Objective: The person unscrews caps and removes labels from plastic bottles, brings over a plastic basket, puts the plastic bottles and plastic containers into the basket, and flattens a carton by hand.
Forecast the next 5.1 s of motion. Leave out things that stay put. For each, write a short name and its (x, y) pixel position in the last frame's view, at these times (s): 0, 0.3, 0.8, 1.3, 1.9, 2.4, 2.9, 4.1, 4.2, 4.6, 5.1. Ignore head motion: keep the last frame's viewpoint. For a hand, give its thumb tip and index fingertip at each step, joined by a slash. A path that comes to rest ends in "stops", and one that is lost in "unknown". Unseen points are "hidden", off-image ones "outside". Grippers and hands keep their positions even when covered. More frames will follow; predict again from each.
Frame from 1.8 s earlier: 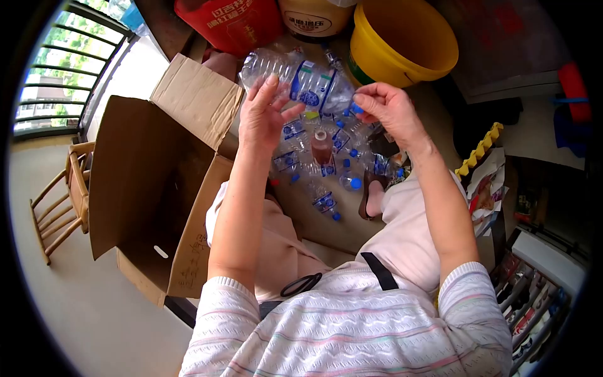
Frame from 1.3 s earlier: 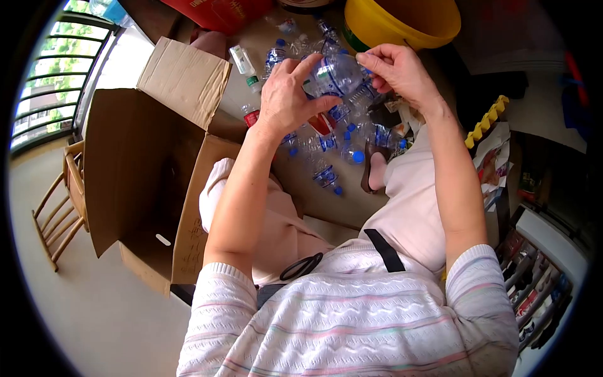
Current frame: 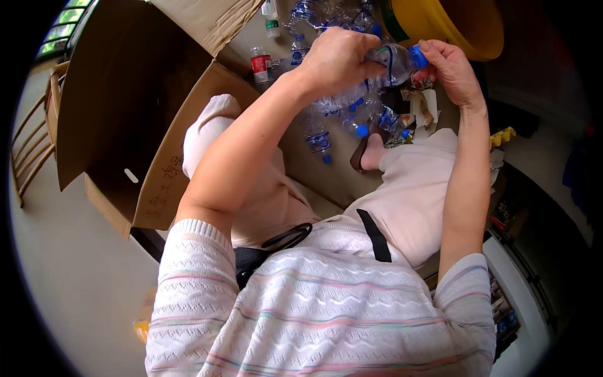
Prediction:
clear plastic bottle with blue cap and blue label: (366, 74) (355, 70) (342, 82) hidden hidden hidden hidden hidden hidden hidden hidden
clear plastic bottle with blue cap and blue label: (351, 117) (351, 117) (349, 120) (352, 80) (367, 81) (371, 106) (345, 73) hidden hidden hidden hidden
clear plastic bottle with blue cap and blue-green label: hidden hidden hidden hidden hidden hidden hidden (386, 73) (386, 69) (369, 27) (396, 78)
left hand: (381, 69)/(368, 55) (365, 67)/(357, 49) (323, 56)/(332, 29) (345, 86)/(351, 38) (386, 94)/(365, 68) (390, 105)/(383, 99) (342, 76)/(345, 38) (322, 76)/(325, 49) (322, 73)/(325, 49) (371, 52)/(347, 0) (393, 95)/(412, 56)
right hand: (420, 45)/(413, 54) (409, 40)/(403, 56) (349, 141)/(362, 124) (389, 66)/(390, 77) (419, 46)/(408, 50) (429, 87)/(417, 73) (379, 70)/(379, 79) (371, 68)/(375, 80) (374, 69)/(374, 77) (360, 60)/(357, 44) (466, 84)/(453, 88)

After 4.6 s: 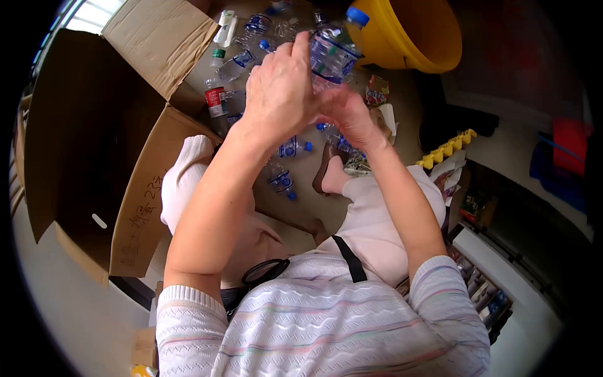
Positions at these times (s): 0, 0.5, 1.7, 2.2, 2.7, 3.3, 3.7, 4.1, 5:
clear plastic bottle with blue cap and blue-green label: (328, 61) (357, 110) (322, 122) (305, 112) (299, 119) (314, 120) (314, 120) (314, 120) hidden
left hand: (331, 93)/(306, 37) (355, 132)/(374, 90) (345, 131)/(344, 113) (335, 122)/(337, 98) (332, 114)/(335, 89) (315, 100)/(314, 75) (263, 62)/(260, 42) (252, 70)/(252, 50) (309, 150)/(316, 135)
right hand: (320, 100)/(316, 80) (430, 114)/(416, 116) (397, 124)/(391, 107) (380, 117)/(377, 111) (378, 110)/(380, 87) (367, 111)/(364, 99) (324, 140)/(320, 131) (298, 161)/(297, 154) (335, 51)/(335, 49)

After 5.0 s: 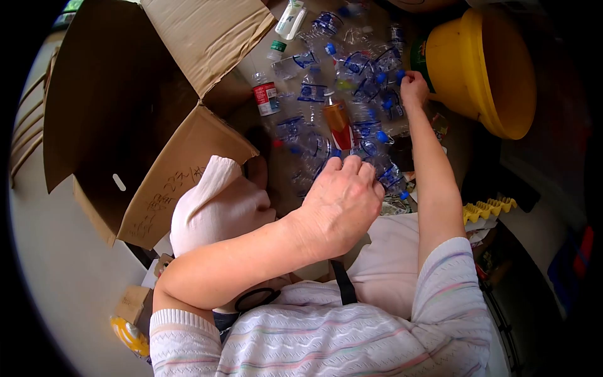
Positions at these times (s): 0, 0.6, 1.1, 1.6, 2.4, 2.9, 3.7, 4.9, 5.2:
clear plastic bottle with red cap and red label: (267, 98) (267, 98) (267, 98) (269, 97) (365, 179) (386, 218) (378, 235) (389, 237) (388, 213)
left hand: (352, 207)/(365, 192) (339, 220)/(350, 203) (317, 233)/(326, 214) (295, 231)/(312, 205) (367, 195)/(398, 141) (393, 236)/(400, 171) (394, 240)/(390, 182) (400, 188)/(400, 177) (394, 173)/(384, 161)
right hand: (406, 77)/(406, 73) (297, 86)/(292, 82) (272, 138)/(272, 137) (272, 150)/(268, 141) (459, 196)/(447, 190) (474, 187)/(458, 201) (467, 170)/(455, 178) (412, 201)/(399, 197) (375, 189)/(370, 189)

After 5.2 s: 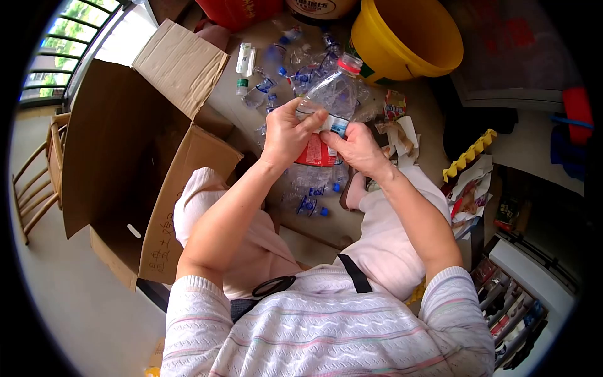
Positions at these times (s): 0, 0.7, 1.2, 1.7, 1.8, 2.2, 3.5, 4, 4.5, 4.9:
clear plastic bottle with red cap and red label: (325, 132) (332, 115) (317, 136) (317, 146) (315, 168) (324, 182) (299, 145) (262, 154) stops
left hand: (324, 112)/(319, 111) (318, 110)/(322, 116) (311, 93)/(323, 97) (322, 104)/(319, 112) (334, 122)/(337, 131) (342, 138)/(346, 148) (277, 81)/(266, 69) (306, 147)/(307, 132) (298, 172)/(307, 150) (305, 164)/(311, 142)
right hand: (321, 132)/(321, 138) (339, 115)/(344, 123) (323, 140)/(320, 144) (332, 153)/(329, 147) (380, 98)/(366, 100) (381, 89)/(360, 91) (344, 128)/(346, 138) (343, 100)/(342, 97) (347, 75)/(345, 69) (338, 64)/(342, 70)

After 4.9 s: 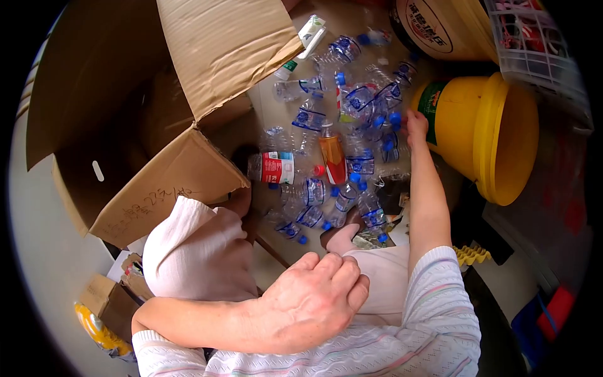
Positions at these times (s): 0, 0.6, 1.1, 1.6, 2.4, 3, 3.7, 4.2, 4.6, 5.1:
small clear plastic bottle with blue cap and blue label: (403, 74) (396, 91) (419, 155) (407, 238) (416, 263) (398, 238) (415, 175) (397, 157) (394, 182) (382, 229)
left hand: (335, 307)/(355, 281) (349, 293)/(366, 271) (392, 241)/(389, 177) (386, 265)/(410, 221) (431, 306)/(440, 259) (426, 251)/(422, 242) (399, 196)/(412, 201) (390, 166)/(402, 182) (434, 224)/(422, 215) (418, 256)/(407, 251)
right hand: (406, 108)/(405, 114) (385, 108)/(395, 110) (400, 188)/(399, 164) (478, 249)/(462, 240) (495, 266)/(494, 247) (439, 257)/(432, 246) (425, 246)/(418, 247) (365, 268)/(387, 241) (385, 283)/(375, 275) (492, 252)/(469, 240)

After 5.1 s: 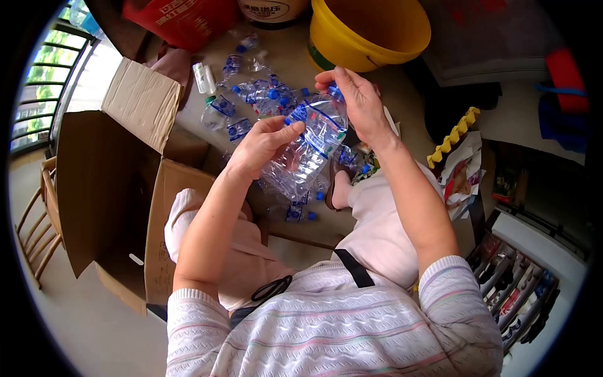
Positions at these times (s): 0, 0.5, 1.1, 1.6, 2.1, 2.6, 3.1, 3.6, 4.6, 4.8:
small clear plastic bottle with blue cap and blue label: (307, 141) (298, 138) (303, 122) (303, 137) (303, 137) (303, 137) (303, 137) (303, 137) hidden hidden
left hand: (300, 123)/(303, 130) (293, 122)/(290, 125) (290, 134)/(281, 115) (277, 148)/(274, 121) (276, 158)/(274, 133) (269, 162)/(266, 139) (274, 162)/(272, 139) (277, 161)/(275, 140) (266, 156)/(268, 147) (255, 154)/(260, 143)
right hand: (340, 67)/(320, 81) (342, 95)/(328, 82) (328, 99)/(331, 115) (345, 110)/(346, 105) (417, 208)/(418, 199) unknown

